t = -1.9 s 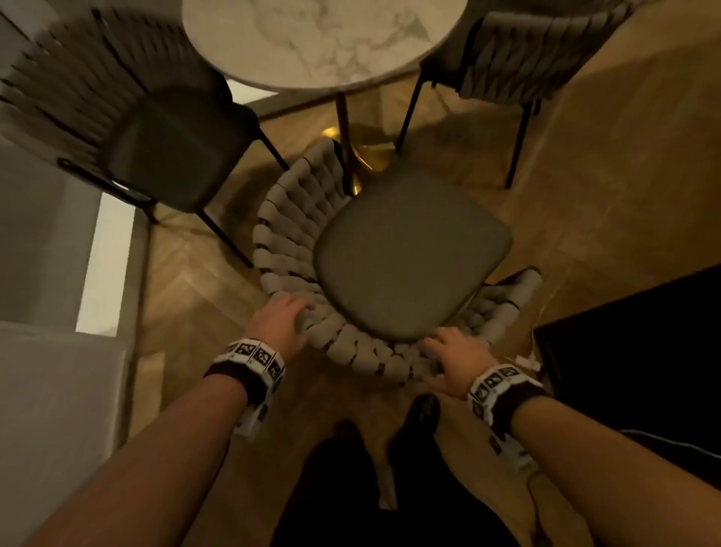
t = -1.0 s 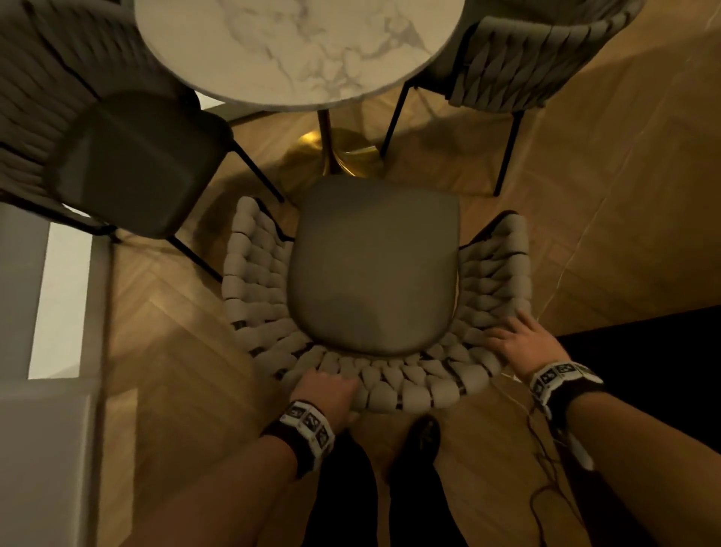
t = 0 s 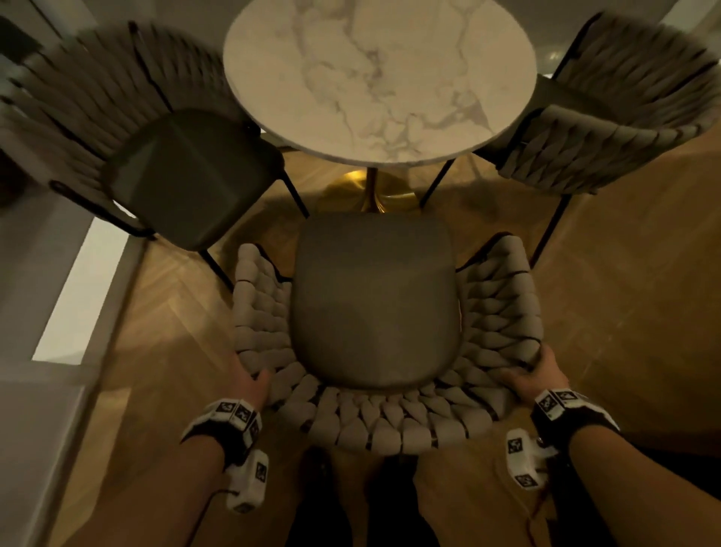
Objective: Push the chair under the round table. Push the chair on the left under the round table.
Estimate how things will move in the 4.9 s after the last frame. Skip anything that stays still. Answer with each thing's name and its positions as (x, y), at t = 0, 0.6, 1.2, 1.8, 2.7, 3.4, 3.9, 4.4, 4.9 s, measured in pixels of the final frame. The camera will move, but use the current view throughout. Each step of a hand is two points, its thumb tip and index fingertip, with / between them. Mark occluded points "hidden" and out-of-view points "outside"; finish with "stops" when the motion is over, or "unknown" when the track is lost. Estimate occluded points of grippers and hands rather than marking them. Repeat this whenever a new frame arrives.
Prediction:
gray woven-back chair: (381, 329) (391, 292) (392, 279) (393, 277) (321, 237) stops
gray woven-back chair: (158, 147) (158, 147) (158, 147) (158, 147) (158, 147) (151, 131) (141, 136) (128, 138) (129, 143)
left hand: (266, 364)/(238, 347) (307, 342)/(266, 309) (309, 322)/(267, 292) (288, 311)/(274, 300) outside outside (11, 121)/(1, 130) (7, 130)/outside (20, 172)/outside
right hand: (496, 369)/(534, 344) (515, 316)/(531, 308) (508, 298)/(529, 288) (518, 297)/(529, 302) (106, 191)/(110, 198) (27, 184)/(51, 164) (44, 187)/(57, 170) (38, 187)/(48, 170) (55, 194)/(56, 179)

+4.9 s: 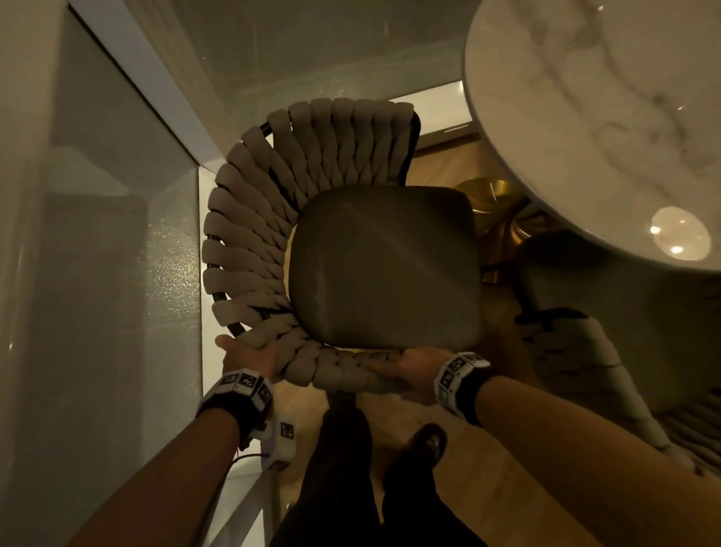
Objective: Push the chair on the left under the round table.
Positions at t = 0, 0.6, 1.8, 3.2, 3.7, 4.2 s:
gray woven-back chair: (344, 248) (362, 269) (346, 189) (385, 198) (448, 229) (615, 335)
left hand: (279, 338)/(234, 336) (268, 329)/(246, 356) (268, 261)/(231, 264) (311, 287)/(279, 275) (360, 306)/(345, 294) unknown
right hand: (404, 392)/(369, 358) (422, 380)/(431, 410) (429, 273)/(440, 295) (473, 299)/(480, 283) (566, 354)/(554, 348) unknown

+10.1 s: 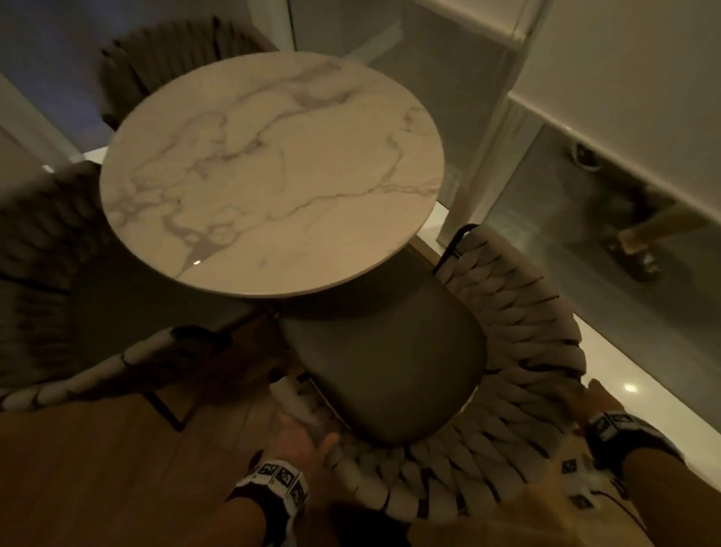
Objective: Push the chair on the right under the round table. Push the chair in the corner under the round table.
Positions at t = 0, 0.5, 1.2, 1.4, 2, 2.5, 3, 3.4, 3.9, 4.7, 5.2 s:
gray woven-back chair: (107, 299) (107, 299) (107, 299) (107, 299) (107, 299) (107, 299) (107, 299) (50, 290) (55, 289) (62, 289) (69, 177)
gray woven-back chair: (434, 367) (436, 359) (416, 349) (409, 350) (409, 349) (418, 352) (346, 346) stops
left hand: (335, 428)/(301, 419) (328, 405)/(284, 391) (308, 394)/(262, 377) (301, 396)/(259, 379) (312, 407)/(255, 380) (267, 397)/(253, 377) outside outside stops
right hand: (552, 385)/(570, 388) (545, 386)/(564, 383) (529, 357)/(547, 365) (524, 360)/(542, 371) (529, 355)/(547, 371) (511, 328)/(521, 335) (145, 351)/(162, 354) (154, 336)/(187, 350) (152, 337)/(170, 351) (135, 332)/(160, 351) unknown

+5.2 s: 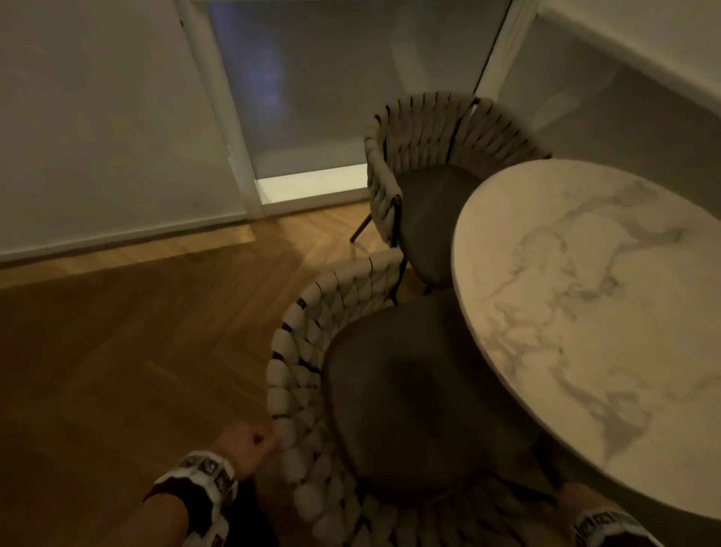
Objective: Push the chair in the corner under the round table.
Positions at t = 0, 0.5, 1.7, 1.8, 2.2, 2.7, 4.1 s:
gray woven-back chair: (439, 180) (439, 180) (439, 180) (439, 180) (443, 158) (453, 163) (451, 162)

